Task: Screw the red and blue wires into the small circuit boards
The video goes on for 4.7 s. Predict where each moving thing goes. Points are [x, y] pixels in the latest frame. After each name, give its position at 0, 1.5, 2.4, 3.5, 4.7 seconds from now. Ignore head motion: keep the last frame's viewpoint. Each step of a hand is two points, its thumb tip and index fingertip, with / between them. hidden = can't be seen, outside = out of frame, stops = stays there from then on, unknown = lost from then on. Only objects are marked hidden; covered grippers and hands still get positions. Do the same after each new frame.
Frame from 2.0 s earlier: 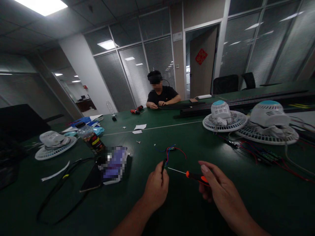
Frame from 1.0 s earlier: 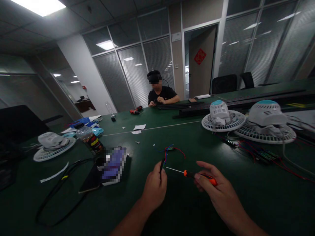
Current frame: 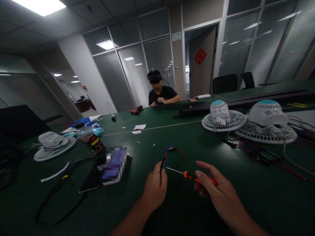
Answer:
orange and black screwdriver: [190, 176] [201, 176] [200, 178] [198, 175] [208, 167]
small circuit board with red and blue wires: [162, 166] [183, 181] [184, 182] [182, 178] [173, 150]
left hand: [165, 169]/[167, 162] [184, 182]/[185, 189] [186, 184]/[189, 193] [183, 180]/[186, 190] [172, 153]/[172, 154]
right hand: [197, 170]/[195, 164] [188, 178]/[186, 181] [187, 180]/[190, 192] [184, 176]/[188, 190] [200, 168]/[199, 175]

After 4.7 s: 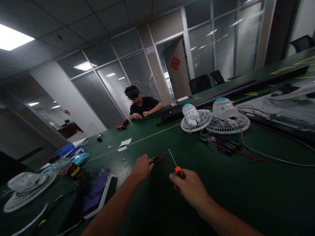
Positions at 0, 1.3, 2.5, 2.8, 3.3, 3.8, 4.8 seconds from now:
orange and black screwdriver: [178, 170] [191, 141] [164, 191] [163, 196] [163, 198] [165, 198] [166, 194]
small circuit board with red and blue wires: [203, 140] [196, 145] [144, 182] [146, 184] stops
left hand: [153, 164]/[154, 164] [154, 194]/[159, 191] [144, 184]/[146, 175] [146, 186]/[147, 175] [146, 189]/[148, 176] [145, 188]/[146, 175] unknown
right hand: [171, 174]/[171, 180] [192, 144]/[192, 141] [165, 194]/[160, 189] [165, 199]/[157, 191] [164, 200]/[156, 193] [165, 192]/[162, 200] [165, 188]/[165, 186]

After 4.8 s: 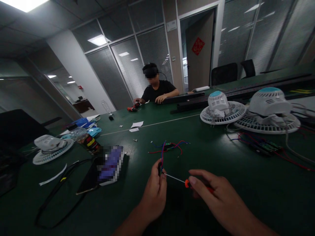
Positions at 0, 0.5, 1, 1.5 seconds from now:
orange and black screwdriver: [190, 184] [190, 182] [187, 180] [187, 178]
right hand: [191, 178]/[187, 175] [192, 176]/[191, 164] [194, 173]/[194, 162] [192, 174]/[196, 161]

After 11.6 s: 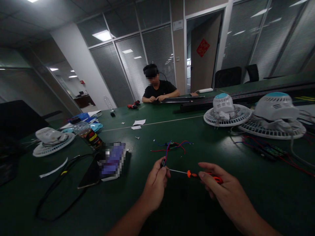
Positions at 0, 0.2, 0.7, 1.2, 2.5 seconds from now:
orange and black screwdriver: [193, 174] [196, 164] [182, 168] [181, 171] [183, 175]
small circuit board with red and blue wires: hidden [160, 162] [171, 168] [174, 172] [176, 176]
right hand: [201, 170]/[198, 166] [205, 165]/[198, 168] [178, 173]/[182, 177] [179, 182]/[177, 181] [183, 185]/[183, 186]

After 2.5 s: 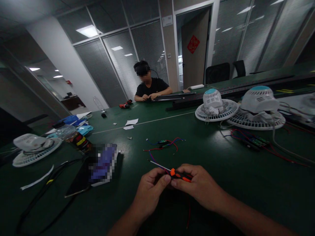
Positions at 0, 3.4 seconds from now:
small circuit board with red and blue wires: [167, 174] [162, 169]
left hand: [170, 176]/[172, 176] [164, 172]/[163, 161]

